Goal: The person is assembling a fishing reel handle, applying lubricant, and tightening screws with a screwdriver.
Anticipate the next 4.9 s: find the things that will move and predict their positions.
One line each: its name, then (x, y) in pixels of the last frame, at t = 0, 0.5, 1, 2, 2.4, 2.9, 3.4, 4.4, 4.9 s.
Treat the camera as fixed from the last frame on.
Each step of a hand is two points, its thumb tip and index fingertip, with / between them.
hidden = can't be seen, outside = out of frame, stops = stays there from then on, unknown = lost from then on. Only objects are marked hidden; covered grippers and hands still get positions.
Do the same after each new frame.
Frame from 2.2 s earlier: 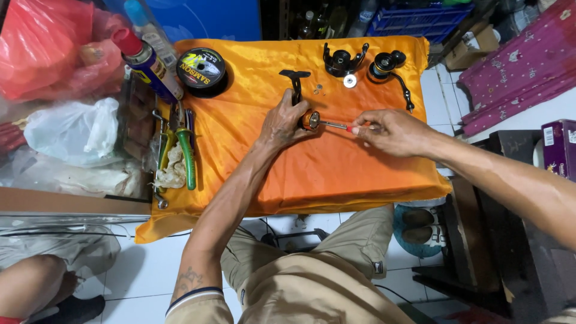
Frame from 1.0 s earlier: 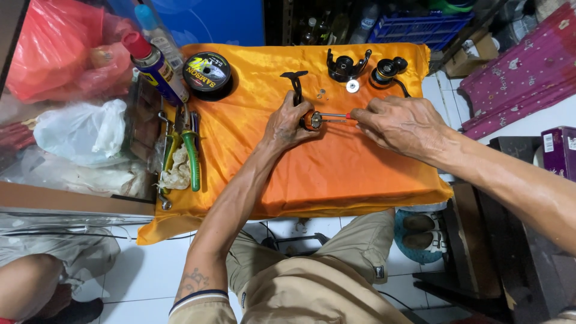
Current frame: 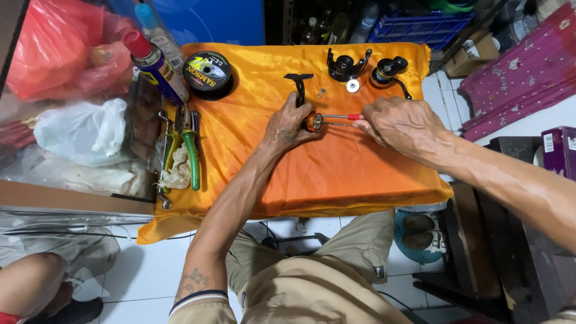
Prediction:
right hand: (361, 124)/(379, 120) (363, 129)/(371, 119) (363, 127)/(372, 118) (359, 127)/(371, 120) (357, 122)/(374, 121) (358, 131)/(370, 119) (360, 132)/(365, 124) (360, 135)/(361, 123) (361, 140)/(359, 130)

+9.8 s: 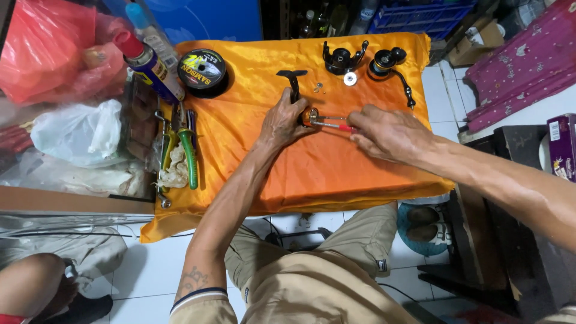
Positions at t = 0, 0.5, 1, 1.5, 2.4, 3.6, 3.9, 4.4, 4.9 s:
right hand: (355, 142)/(350, 126) (353, 147)/(350, 129) (349, 137)/(343, 132) (370, 136)/(345, 131) (348, 136)/(341, 134) (364, 133)/(347, 132) (348, 135)/(343, 131) (366, 130)/(344, 128) (351, 135)/(345, 127)

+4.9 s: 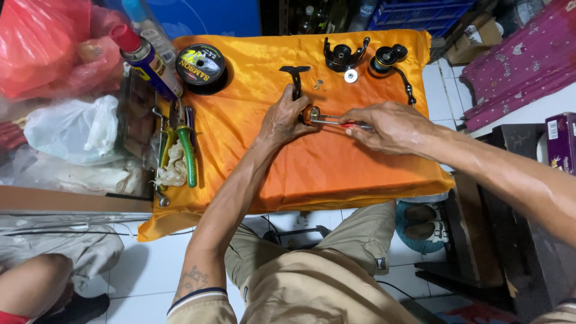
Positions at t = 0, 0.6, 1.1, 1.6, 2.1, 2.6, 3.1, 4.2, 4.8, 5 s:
right hand: (350, 133)/(344, 125) (361, 127)/(354, 118) (365, 125)/(355, 123) (362, 130)/(353, 123) (358, 131)/(351, 121) (359, 130)/(352, 119) (363, 132)/(353, 124) (358, 133)/(354, 123) (356, 130)/(350, 126) (358, 141)/(351, 125)

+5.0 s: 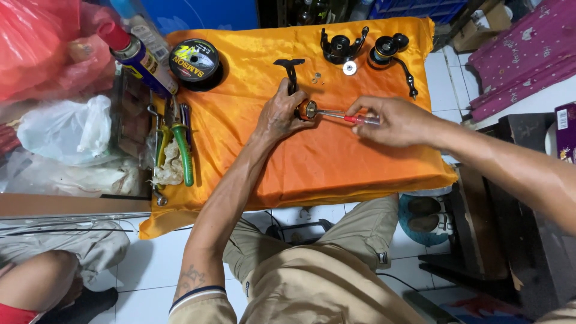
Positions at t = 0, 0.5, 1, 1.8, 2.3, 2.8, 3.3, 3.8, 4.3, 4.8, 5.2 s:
red-handled screwdriver: (351, 118) (351, 118) (351, 102) (347, 106) (346, 106) (348, 107) (347, 114) (348, 111) (348, 114) (350, 112) (345, 110)
right hand: (358, 134)/(350, 119) (359, 130)/(356, 124) (364, 113)/(359, 102) (357, 116)/(352, 104) (357, 117)/(351, 106) (366, 113)/(357, 113) (357, 132)/(362, 114) (353, 118)/(363, 106) (353, 123)/(358, 117) (356, 123)/(352, 114) (357, 118)/(342, 113)

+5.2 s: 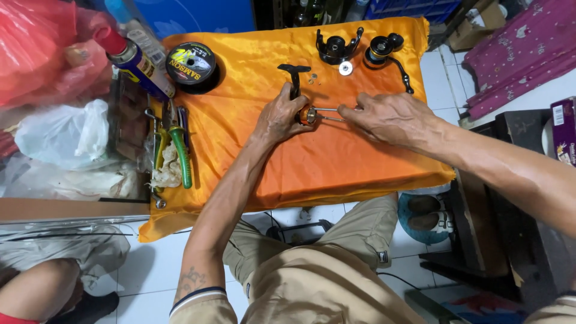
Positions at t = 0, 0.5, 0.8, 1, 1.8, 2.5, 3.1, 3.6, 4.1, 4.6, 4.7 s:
black and orange fishing reel body: (301, 111) (300, 107) (300, 108) (300, 108) (299, 108) (296, 104) (298, 106) (298, 109) (294, 102) (267, 84) (266, 86)
red-handled screwdriver: (342, 110) (342, 104) (339, 116) (339, 118) (341, 118) (342, 111) (340, 113) (342, 116) (347, 111) (324, 58) (303, 62)
left hand: (312, 129)/(307, 107) (316, 124)/(307, 104) (316, 123)/(307, 105) (315, 123)/(307, 104) (314, 124)/(307, 104) (315, 117)/(306, 99) (316, 120)/(308, 102) (316, 123)/(307, 105) (313, 113)/(301, 98) (292, 88)/(271, 68) (292, 90)/(270, 69)
right hand: (354, 117)/(339, 112) (352, 115)/(345, 104) (348, 127)/(345, 115) (348, 128)/(342, 118) (353, 127)/(346, 127) (357, 123)/(352, 118) (353, 125)/(347, 116) (357, 121)/(355, 122) (358, 114)/(346, 117) (328, 76)/(319, 51) (306, 79)/(300, 54)

